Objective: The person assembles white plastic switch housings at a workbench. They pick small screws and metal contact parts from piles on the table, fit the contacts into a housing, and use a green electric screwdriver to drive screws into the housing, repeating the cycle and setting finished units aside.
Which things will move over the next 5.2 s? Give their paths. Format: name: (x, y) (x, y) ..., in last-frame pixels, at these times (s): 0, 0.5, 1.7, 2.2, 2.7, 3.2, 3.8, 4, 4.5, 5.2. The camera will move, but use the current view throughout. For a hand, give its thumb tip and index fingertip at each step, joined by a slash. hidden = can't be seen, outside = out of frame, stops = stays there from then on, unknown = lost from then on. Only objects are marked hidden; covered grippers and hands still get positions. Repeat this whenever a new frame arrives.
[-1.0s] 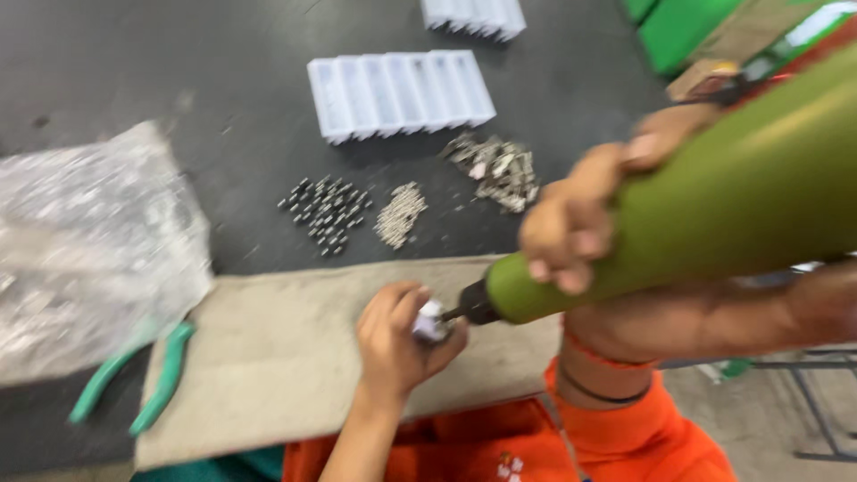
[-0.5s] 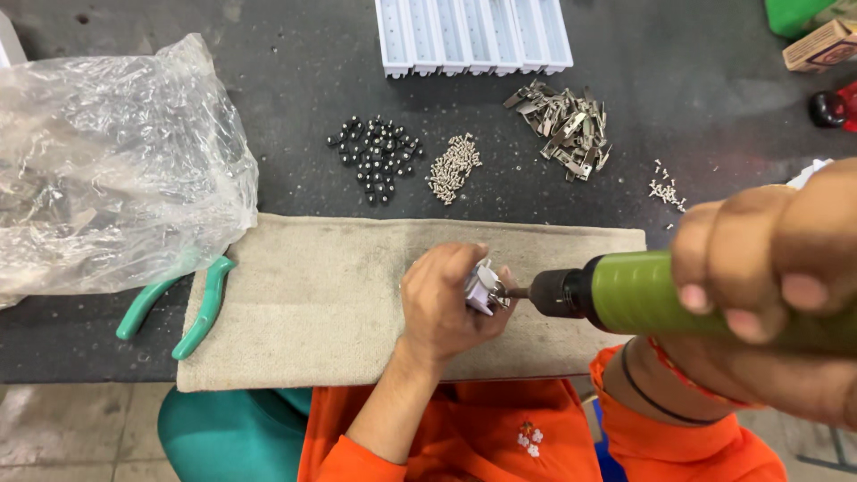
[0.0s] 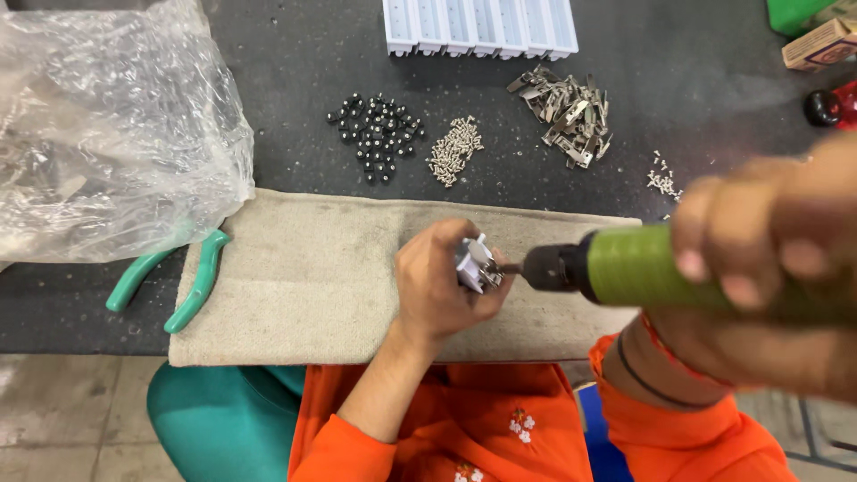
green electric screwdriver: (703, 270) (796, 111) outside outside (807, 69) (731, 185) (729, 174) (737, 144) (743, 80) (743, 80)
white plastic switch housing: (477, 265) (482, 252) (480, 335) (508, 299) (457, 251) (470, 255) (477, 258) (473, 252) (477, 252) (464, 253)
left hand: (499, 251)/(469, 229) (521, 260)/(456, 187) (528, 338)/(493, 326) (490, 346)/(465, 273) (488, 251)/(453, 216) (503, 261)/(468, 223) (503, 269)/(473, 224) (502, 263)/(469, 222) (498, 269)/(470, 218) (493, 262)/(460, 220)
right hand: (842, 285)/(817, 267) (828, 158)/(825, 123) (468, 299)/(477, 284) (506, 316)/(556, 268) (709, 117)/(737, 47) (656, 210)/(660, 172) (628, 210)/(643, 169) (670, 217)/(643, 152) (504, 289)/(504, 257) (544, 127)/(556, 133)

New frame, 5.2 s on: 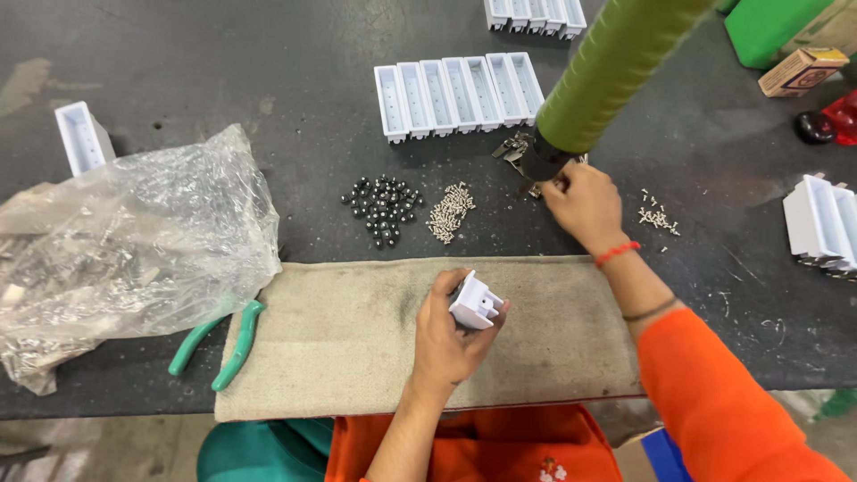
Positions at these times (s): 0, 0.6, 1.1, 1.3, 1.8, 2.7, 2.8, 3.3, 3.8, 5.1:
white plastic switch housing: (474, 303) (474, 298) (471, 304) (476, 306) (478, 317) (474, 322) (482, 320) (484, 330) (492, 326) (500, 320)
flat metal contact: hidden hidden (514, 213) (516, 215) (497, 314) (483, 325) (492, 322) (493, 331) (501, 328) (510, 320)
small silver screw: hidden hidden hidden hidden hidden hidden hidden hidden (513, 242) (508, 323)
left hand: (503, 309)/(466, 272) (503, 307)/(465, 270) (504, 307)/(466, 274) (509, 311)/(468, 276) (508, 332)/(474, 281) (515, 320)/(485, 281) (517, 324)/(490, 284) (525, 330)/(488, 288) (533, 331)/(492, 287) (541, 330)/(503, 281)
right hand: (540, 180)/(554, 183) (530, 218)/(540, 191) (516, 222)/(515, 208) (524, 234)/(528, 219) (501, 342)/(508, 303) (523, 250)/(515, 235) (506, 217)/(503, 210) (480, 214)/(483, 208) (518, 249)/(516, 236) (527, 342)/(515, 320)

